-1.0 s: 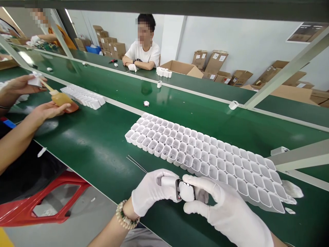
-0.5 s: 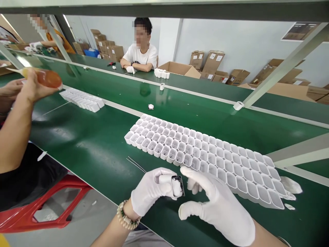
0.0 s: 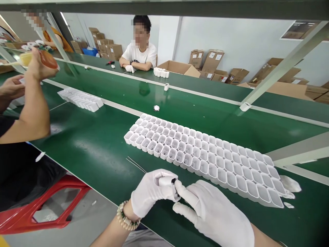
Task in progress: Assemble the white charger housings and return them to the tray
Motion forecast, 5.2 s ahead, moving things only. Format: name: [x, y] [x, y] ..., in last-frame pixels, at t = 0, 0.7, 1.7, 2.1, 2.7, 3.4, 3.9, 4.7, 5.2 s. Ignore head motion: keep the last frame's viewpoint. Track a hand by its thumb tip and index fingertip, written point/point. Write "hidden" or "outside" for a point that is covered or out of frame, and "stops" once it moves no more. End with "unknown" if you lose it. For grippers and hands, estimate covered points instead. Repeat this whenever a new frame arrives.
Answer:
white charger housing: [167, 186] [175, 191] [176, 184] [167, 176] [160, 182] [211, 161] [265, 137] stops
white charger housing: [128, 137] [128, 137] [128, 137] [128, 137] [128, 137] [128, 137] [125, 139] [166, 167] [170, 174]
charger circuit board with white padding: [175, 185] [183, 192] [174, 186] [167, 175] [174, 182] hidden hidden hidden hidden
charger circuit board with white padding: [156, 108] [156, 108] [156, 108] [156, 108] [156, 108] [156, 108] [173, 112] [217, 125] [200, 176]
left hand: [178, 194]/[176, 181] [185, 211]/[177, 188] [177, 198]/[170, 178] [166, 177]/[166, 167] [168, 176]/[178, 168] [128, 147]/[134, 140] [128, 144]/[130, 149] [171, 173]/[167, 159] [177, 186]/[169, 164]
right hand: [179, 204]/[176, 187] [183, 195]/[174, 178] [185, 173]/[174, 169] [184, 202]/[181, 167] [172, 193]/[166, 166] [216, 126]/[218, 123] unknown

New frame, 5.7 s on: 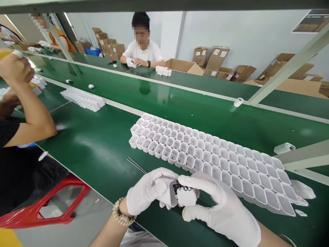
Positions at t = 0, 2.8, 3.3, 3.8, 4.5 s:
white charger housing: [171, 193] hidden [220, 130] stops
left hand: [168, 183]/[178, 180] [178, 190]/[181, 173] [170, 181]/[174, 173] [166, 178]/[166, 172] [164, 179]/[165, 171]

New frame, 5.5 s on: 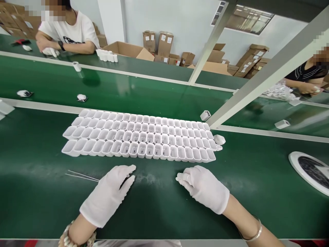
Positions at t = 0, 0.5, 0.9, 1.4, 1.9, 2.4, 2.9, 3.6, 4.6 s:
white charger housing: [69, 132] [69, 132] [69, 132] [69, 132] [69, 132] [79, 136] [32, 143] [107, 167] [108, 167]
charger circuit board with white padding: [81, 97] [81, 97] [81, 97] [81, 97] [81, 97] [81, 97] [86, 96] [99, 158] [112, 161]
left hand: [132, 177]/[135, 169] [130, 179]/[133, 170] [125, 179]/[128, 169] [104, 185]/[111, 178] [81, 173]/[93, 166] [77, 144]/[83, 146] [48, 145]/[42, 140] [119, 169]/[112, 152] [123, 171]/[116, 153]
right hand: [180, 175]/[186, 188] [187, 174]/[184, 177] [225, 151]/[227, 153] unknown

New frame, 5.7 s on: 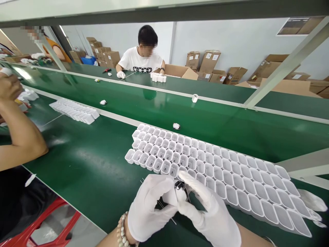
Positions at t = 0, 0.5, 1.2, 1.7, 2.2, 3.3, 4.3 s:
white charger housing: [170, 194] [172, 192] [183, 199] [178, 195] [173, 180] [205, 129] [205, 129]
white charger housing: [136, 134] [136, 134] [136, 134] [136, 134] [136, 134] [132, 135] [172, 175]
charger circuit board with white padding: [180, 192] [178, 190] [186, 197] [181, 195] [173, 181] hidden hidden
charger circuit board with white padding: [176, 126] [176, 126] [176, 126] [176, 126] [176, 126] hidden [190, 172]
left hand: [176, 197]/[175, 183] [174, 200]/[171, 182] [180, 216]/[174, 187] [182, 205]/[176, 179] [173, 193]/[167, 161] [131, 137]/[132, 141] [177, 186]/[181, 164]
right hand: [179, 206]/[178, 174] [168, 223]/[177, 172] [171, 201]/[158, 178] [177, 184]/[160, 176] [170, 193]/[167, 184] unknown

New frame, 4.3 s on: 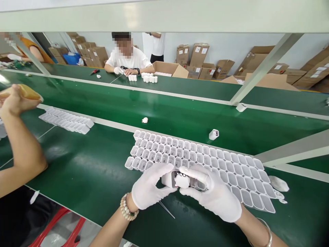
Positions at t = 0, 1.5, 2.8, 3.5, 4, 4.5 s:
white charger housing: [169, 179] [170, 180] hidden [258, 136] stops
white charger housing: [137, 135] [137, 135] [142, 126] [172, 162] [173, 165] [173, 167]
charger circuit board with white padding: [182, 180] [174, 180] hidden hidden hidden hidden
charger circuit board with white padding: [145, 120] [145, 120] [181, 127] [195, 168] [193, 170] [188, 170]
left hand: [174, 186]/[175, 168] [176, 184]/[177, 172] [143, 127]/[142, 119] [168, 165]/[181, 152] [170, 165]/[180, 169] [172, 169]/[183, 160]
right hand: [182, 189]/[175, 171] [172, 182]/[172, 184] [176, 127]/[177, 125] [190, 175]/[188, 156] [189, 178]/[183, 167] [182, 175]/[183, 171]

